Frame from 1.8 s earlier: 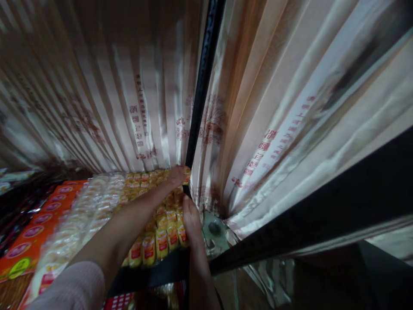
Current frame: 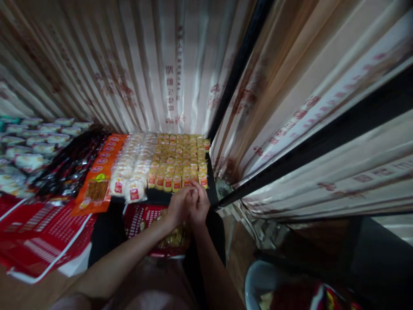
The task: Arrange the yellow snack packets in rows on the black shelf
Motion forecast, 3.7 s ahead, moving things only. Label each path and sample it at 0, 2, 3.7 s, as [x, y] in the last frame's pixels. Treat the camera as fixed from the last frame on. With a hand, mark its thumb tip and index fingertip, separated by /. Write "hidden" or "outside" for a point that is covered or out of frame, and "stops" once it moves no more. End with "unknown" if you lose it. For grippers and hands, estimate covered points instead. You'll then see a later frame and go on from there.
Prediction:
left hand: [190, 193]/[197, 191] [150, 222]/[153, 222] [185, 175]/[179, 177]
right hand: [196, 191]/[190, 182] [150, 211]/[152, 209] [192, 181]/[193, 172]

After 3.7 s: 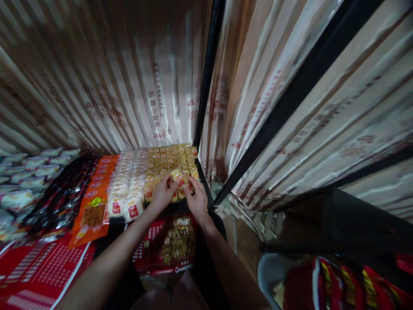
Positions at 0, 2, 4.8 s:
yellow snack packet: [177, 177] hidden [196, 154]
left hand: [179, 181]/[174, 184] [198, 155]/[198, 152] [151, 237]/[151, 239]
right hand: [186, 186]/[186, 178] [209, 158]/[202, 157] unknown

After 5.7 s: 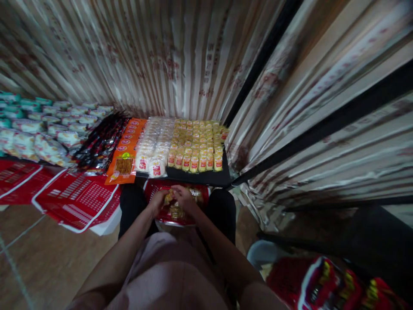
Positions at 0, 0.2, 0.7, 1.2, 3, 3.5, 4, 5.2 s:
yellow snack packet: [169, 197] [171, 196] [182, 174] [215, 142] [229, 140] stops
left hand: [170, 192]/[171, 194] [172, 191]/[173, 192] [191, 176]/[188, 175] [221, 143]/[221, 141] [230, 138]/[233, 132] [230, 137]/[230, 134] [234, 148]/[240, 146] [175, 201]/[175, 201]
right hand: [174, 191]/[170, 189] [175, 198]/[171, 187] [186, 184]/[186, 172] [223, 151]/[226, 141] [235, 142]/[226, 143] [236, 143]/[226, 141] [243, 144]/[233, 141] unknown

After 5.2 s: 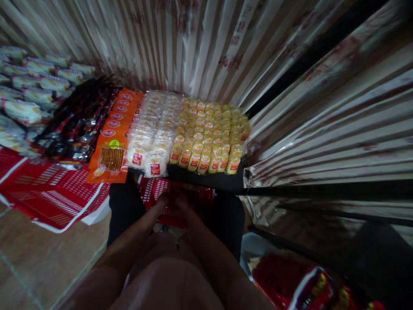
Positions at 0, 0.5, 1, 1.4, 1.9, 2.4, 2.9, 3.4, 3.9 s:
yellow snack packet: hidden hidden hidden [169, 202] [173, 208] [202, 182] [256, 141] [264, 129] [250, 140]

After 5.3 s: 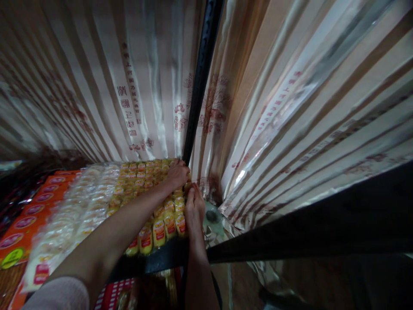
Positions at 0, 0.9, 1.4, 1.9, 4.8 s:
right hand: [193, 189]/[192, 183] [190, 188]/[191, 181] [190, 188]/[190, 181] [195, 188]/[193, 182] [151, 290]/[146, 287]

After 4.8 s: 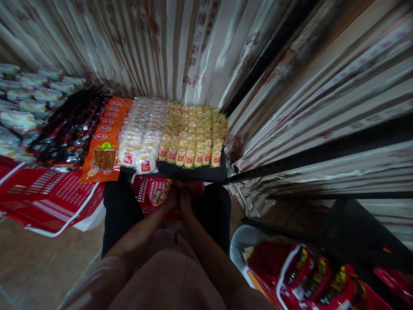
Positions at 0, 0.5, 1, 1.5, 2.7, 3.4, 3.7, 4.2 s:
yellow snack packet: hidden [175, 189] [182, 190] [199, 181] [232, 136] [230, 136] [230, 137] hidden
left hand: [183, 195]/[185, 193] [175, 190]/[173, 187] [180, 182]/[178, 187] [202, 178]/[197, 175] [233, 133]/[236, 130] [230, 138]/[231, 137] [232, 137]/[229, 135] unknown
right hand: [183, 192]/[179, 190] [186, 188]/[181, 182] [183, 196]/[182, 183] [201, 185]/[195, 175] [231, 146]/[236, 137] [230, 145]/[227, 139] stops

